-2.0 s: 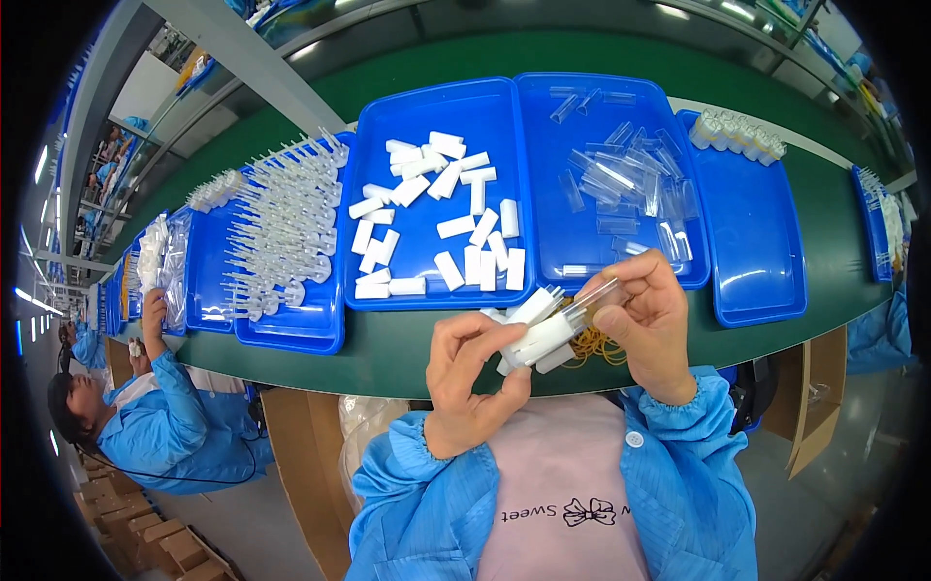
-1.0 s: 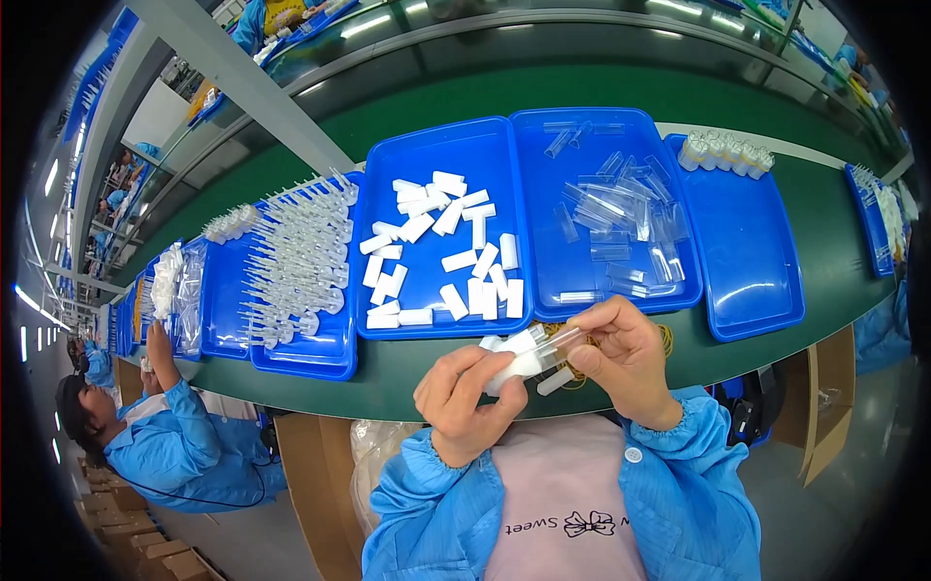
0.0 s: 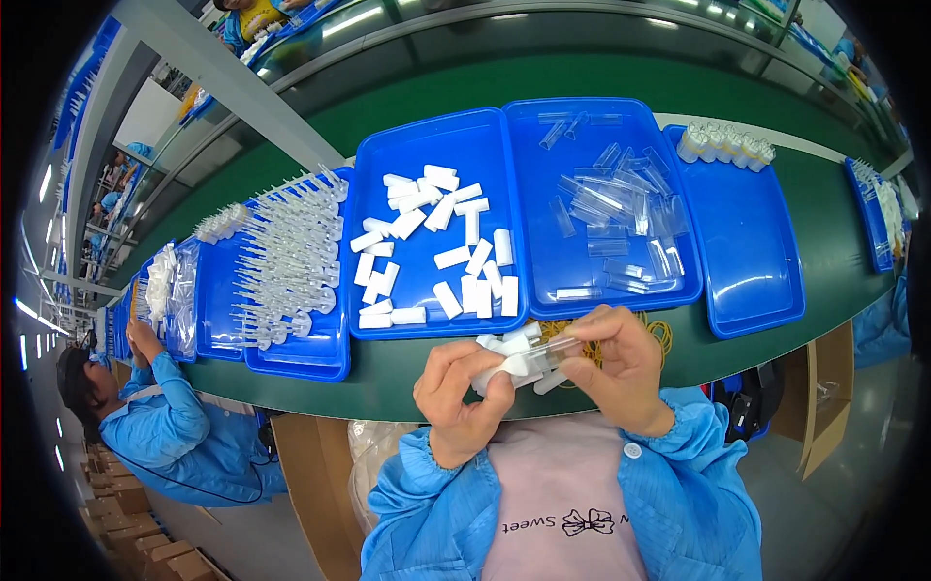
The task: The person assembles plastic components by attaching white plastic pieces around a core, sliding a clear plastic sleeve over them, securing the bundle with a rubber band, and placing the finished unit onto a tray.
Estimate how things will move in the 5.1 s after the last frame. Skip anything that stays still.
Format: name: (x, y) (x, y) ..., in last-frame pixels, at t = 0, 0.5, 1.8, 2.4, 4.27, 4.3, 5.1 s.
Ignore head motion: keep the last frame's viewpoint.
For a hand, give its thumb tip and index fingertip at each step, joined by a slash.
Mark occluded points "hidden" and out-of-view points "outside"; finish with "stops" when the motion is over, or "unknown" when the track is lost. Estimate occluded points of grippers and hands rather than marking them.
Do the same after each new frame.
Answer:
white plastic core assembly: (509, 367) (511, 354) (531, 348) hidden (533, 352) stops
clear plastic sleeve: (551, 352) (562, 328) hidden hidden hidden hidden hidden
clear plastic sleeve: (576, 292) (576, 292) (576, 292) hidden (565, 324) (565, 324) (552, 335)
left hand: (500, 373)/(493, 359) (505, 372)/(483, 338) (518, 378)/(502, 338) unknown
right hand: (565, 360)/(570, 329) (575, 337)/(579, 307) (565, 353)/(568, 342) (570, 317)/(570, 290) (577, 326)/(579, 304) (577, 326)/(578, 304) (570, 335)/(573, 319)

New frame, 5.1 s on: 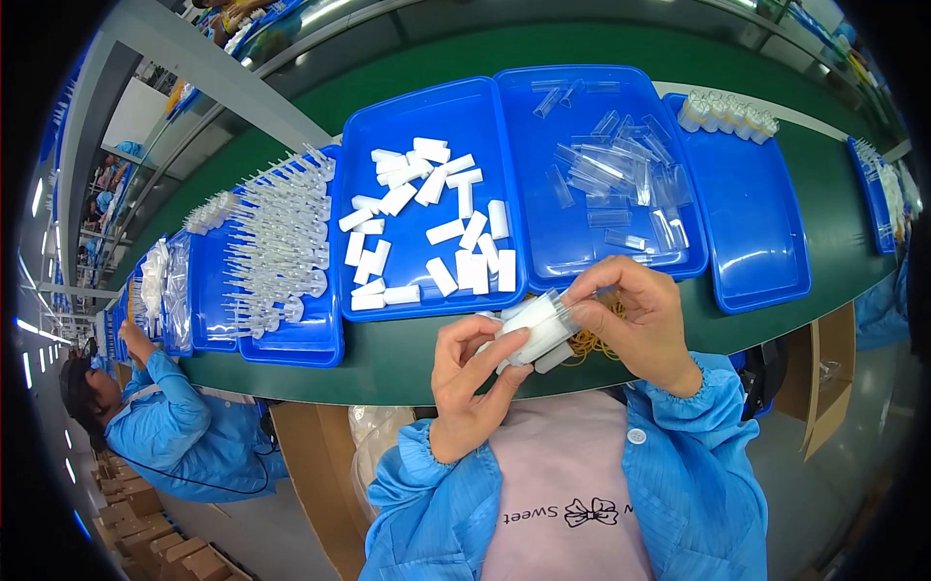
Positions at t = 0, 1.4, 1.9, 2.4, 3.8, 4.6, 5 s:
white plastic core assembly: (534, 330) (550, 347) (552, 361) (536, 375) (461, 359) (544, 336) (485, 343)
yellow rubber band: hidden hidden hidden hidden hidden (518, 368) (543, 392)
left hand: (528, 365)/(522, 334) (543, 368)/(555, 311) (548, 384)/(557, 323) (511, 358)/(555, 319) (514, 365)/(484, 306) (575, 352)/(558, 320) (478, 356)/(514, 320)
right hand: (572, 311)/(574, 295) (552, 392)/(536, 289) (562, 398)/(522, 315) (547, 416)/(510, 345) (586, 313)/(588, 305) (554, 409)/(541, 399) (610, 439)/(607, 429)

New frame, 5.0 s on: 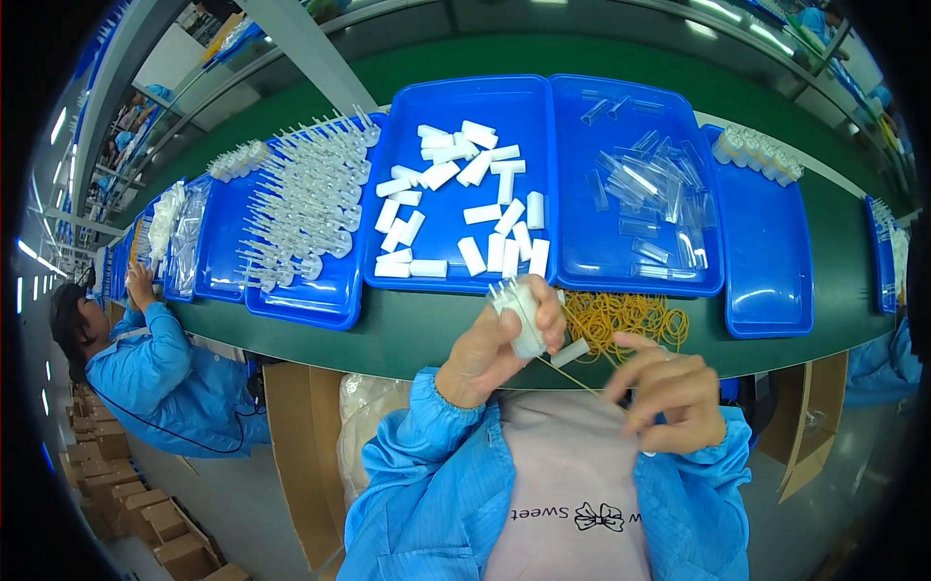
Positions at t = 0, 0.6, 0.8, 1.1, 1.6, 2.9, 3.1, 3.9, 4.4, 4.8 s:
white plastic core assembly: (518, 320) (552, 341) (570, 364) (586, 334) (581, 334) (587, 347) (586, 342) (586, 340) (643, 335) (650, 333)
yellow rubber band: (567, 376) (570, 344) (579, 341) (591, 335) (574, 333) (573, 349) (572, 344) (575, 343) (627, 329) hidden
left hand: (513, 329)/(547, 303) (535, 322)/(560, 261) (567, 333)/(589, 276) (569, 362)/(569, 294) (570, 359)/(568, 304) (558, 350)/(577, 319) (557, 345)/(576, 318) (554, 338)/(576, 316) (564, 337)/(578, 308) (635, 343)/(633, 276)
right hand: (623, 431)/(621, 422) (574, 373)/(566, 299) (560, 378)/(555, 341) (584, 363)/(605, 314) (587, 367)/(611, 310) (587, 387)/(595, 315) (587, 380)/(595, 311) (591, 366)/(596, 311) (632, 358)/(647, 310) (641, 354)/(656, 308)

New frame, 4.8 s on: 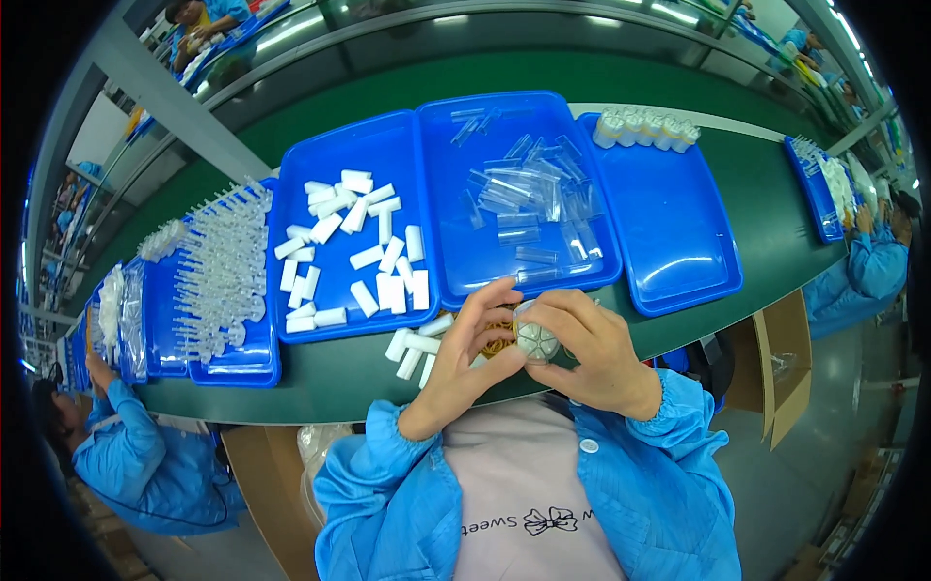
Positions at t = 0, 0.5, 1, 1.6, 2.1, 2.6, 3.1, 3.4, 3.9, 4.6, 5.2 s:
white plastic core assembly: (535, 337) (564, 338) (573, 331) (539, 304) (611, 171) (683, 161) (689, 155) stops
yellow rubber band: hidden hidden hidden hidden (603, 172) (680, 164) (685, 157) stops
pronged plastic core: hidden hidden hidden hidden hidden hidden hidden hidden hidden (245, 328) (224, 307)
left hand: (520, 350)/(509, 285) (547, 348)/(532, 281) (555, 340)/(545, 279) (529, 329)/(507, 273) (442, 339)/(419, 276) (351, 339)/(336, 311) (372, 343)/(362, 320) (373, 344)/(365, 321) (364, 359)/(357, 338) (255, 329)/(248, 321) (229, 319)/(221, 313)
right hand: (534, 359)/(529, 313) (559, 361)/(556, 315) (569, 352)/(566, 308) (538, 338)/(530, 279) (615, 196)/(624, 153) (683, 164)/(694, 147) (683, 154)/(700, 143) (695, 157)/(703, 141) (608, 169)/(596, 149) (500, 251)/(483, 209) (467, 304)/(441, 274)

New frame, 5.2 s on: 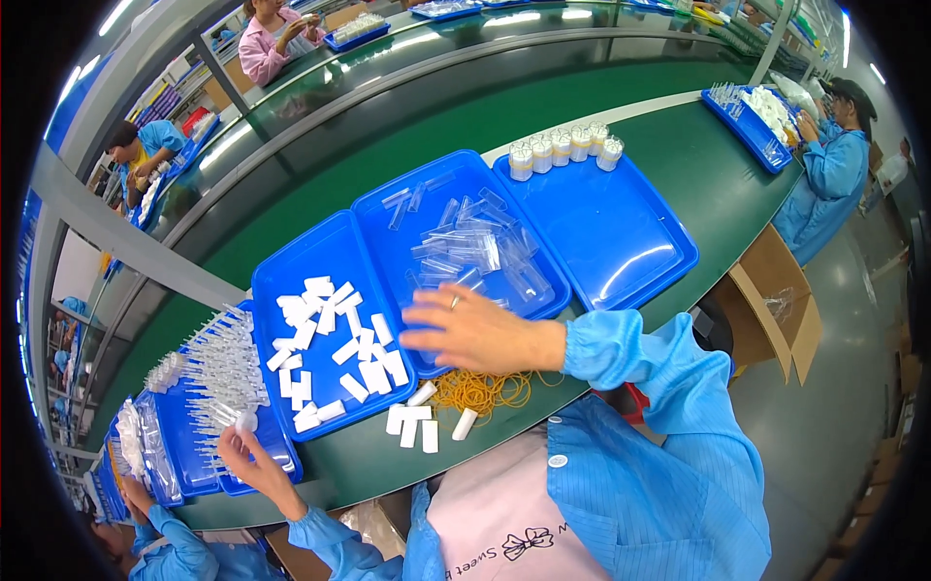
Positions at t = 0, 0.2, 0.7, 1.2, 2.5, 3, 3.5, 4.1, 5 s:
pronged plastic core: (237, 420) (234, 428) (304, 432) (402, 439) (433, 424) (405, 427) (396, 428) (384, 428) (402, 436)
white plastic piece: (464, 424) (459, 415) (445, 387) (427, 352) (444, 425) (406, 418) (396, 418) (384, 417) (410, 429)
white plastic piece: (381, 328) (381, 328) (381, 328) (381, 328) (381, 328) (381, 328) (373, 340) (360, 358) (374, 391)
left hand: (245, 430)/(236, 426) (235, 450)/(224, 436) (299, 448)/(289, 438) (405, 458)/(392, 448) (441, 445)/(424, 433) (412, 450)/(396, 441) unknown
right hand: (443, 366)/(411, 347) (466, 425)/(447, 422) (466, 431)/(441, 428) (428, 351)/(416, 330) (436, 405)/(431, 401) (387, 338)/(367, 309) (392, 345)/(358, 333) (356, 338)/(340, 316) (373, 372)/(341, 347)

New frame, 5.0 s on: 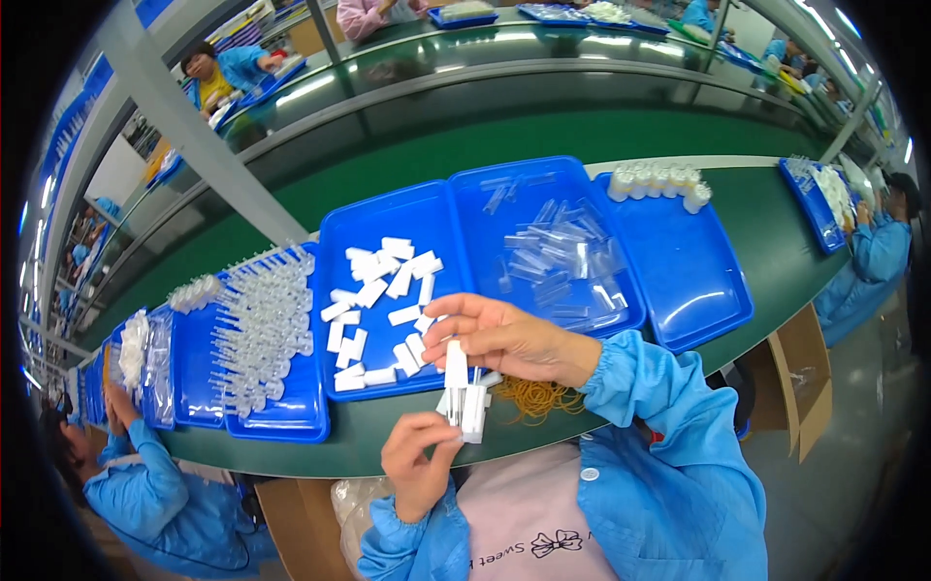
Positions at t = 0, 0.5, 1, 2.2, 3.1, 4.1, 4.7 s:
pronged plastic core: (463, 417) (482, 419) (497, 430) (425, 398) (443, 403) (441, 412) (413, 399)
white plastic piece: (474, 411) (496, 415) (511, 428) (435, 393) (456, 394) (462, 410) (425, 395)
white plastic piece: (457, 365) (488, 376) (494, 416) (420, 391) (447, 392) (450, 403) (415, 393)
white plastic piece: (452, 331) (452, 331) (452, 331) (444, 328) (448, 319) (450, 398) (406, 391)
left hand: (457, 434)/(452, 425) (475, 442)/(471, 434) (489, 452)/(489, 445) (421, 421)/(405, 410) (442, 425)/(439, 414) (439, 428)/(412, 405) (409, 422)/(397, 405)
right hand: (462, 346)/(429, 313) (490, 363)/(452, 351) (501, 402)/(450, 381) (453, 328)/(435, 321) (445, 296)/(439, 313) (453, 389)/(448, 385) (445, 353)/(432, 326)

